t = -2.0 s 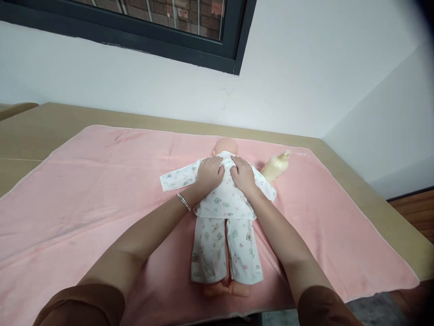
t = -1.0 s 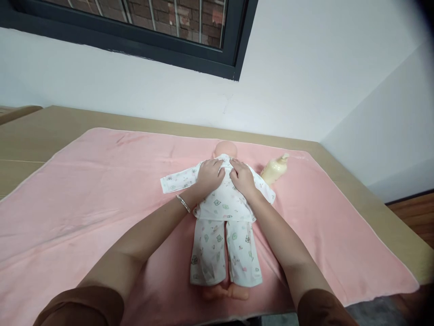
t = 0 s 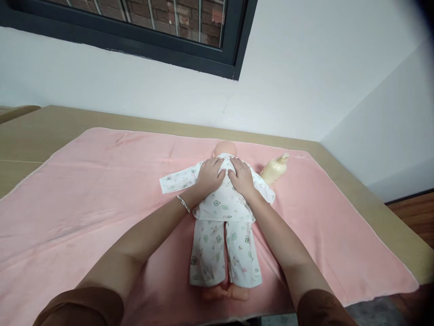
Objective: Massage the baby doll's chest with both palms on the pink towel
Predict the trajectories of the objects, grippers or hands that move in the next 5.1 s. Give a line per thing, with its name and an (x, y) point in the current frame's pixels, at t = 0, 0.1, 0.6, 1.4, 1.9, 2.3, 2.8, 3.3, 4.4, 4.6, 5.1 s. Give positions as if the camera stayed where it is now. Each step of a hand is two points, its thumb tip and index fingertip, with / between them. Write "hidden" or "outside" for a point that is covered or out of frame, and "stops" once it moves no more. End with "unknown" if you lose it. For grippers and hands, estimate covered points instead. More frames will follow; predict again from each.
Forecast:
left hand: (223, 169)/(225, 162) (223, 169)/(224, 163) (223, 169)/(225, 162) (222, 169)/(227, 162) (220, 170)/(220, 171) (220, 169)/(221, 165) (221, 167)/(222, 160) (219, 167)/(220, 159) (221, 168)/(224, 162) (238, 186)/(244, 176) (266, 151)/(275, 158)
right hand: (230, 170)/(228, 160) (231, 170)/(227, 162) (231, 169)/(228, 160) (231, 169)/(227, 162) (233, 170)/(231, 170) (232, 169)/(232, 165) (230, 167)/(231, 156) (225, 170)/(224, 159) (254, 167)/(251, 152) (284, 158)/(282, 144) (287, 166)/(274, 159)

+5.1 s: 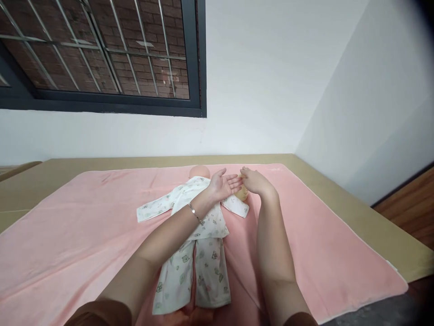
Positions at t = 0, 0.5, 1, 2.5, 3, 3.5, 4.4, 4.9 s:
left hand: (227, 170)/(238, 175) (207, 183)/(219, 189) (184, 179)/(198, 180) (176, 185)/(191, 179) unknown
right hand: (247, 179)/(238, 175) (238, 174)/(237, 179) (218, 189)/(222, 193) (131, 285)/(129, 225) (152, 237)/(154, 194) (172, 201)/(174, 192) (194, 191)/(190, 187) (194, 193)/(191, 185)

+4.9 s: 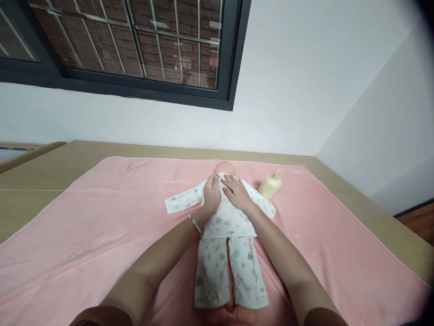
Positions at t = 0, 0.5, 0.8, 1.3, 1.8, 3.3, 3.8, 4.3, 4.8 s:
left hand: (216, 178)/(220, 176) (219, 182)/(223, 178) (220, 185)/(222, 179) (225, 187)/(225, 179) (224, 187)/(225, 179) (225, 188)/(225, 180) (224, 188)/(224, 189) (225, 187)/(225, 180) (224, 188)/(224, 183)
right hand: (223, 189)/(219, 181) (225, 188)/(224, 178) (229, 185)/(230, 184) (230, 186)/(229, 179) (229, 187)/(229, 179) (230, 188)/(230, 179) (232, 188)/(232, 187) (233, 188)/(229, 179) (236, 188)/(231, 182)

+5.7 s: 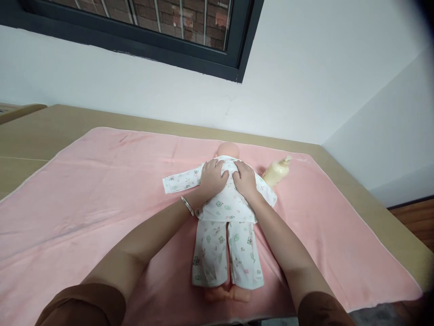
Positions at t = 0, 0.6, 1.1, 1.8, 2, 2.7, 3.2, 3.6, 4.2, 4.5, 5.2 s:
left hand: (225, 171)/(226, 163) (224, 172)/(228, 170) (224, 171)/(230, 163) (224, 172)/(229, 164) (223, 173)/(226, 171) (224, 171)/(228, 168) (224, 171)/(228, 163) (224, 172)/(225, 172) (225, 171)/(228, 169) (224, 172)/(225, 174) (223, 171)/(225, 168)

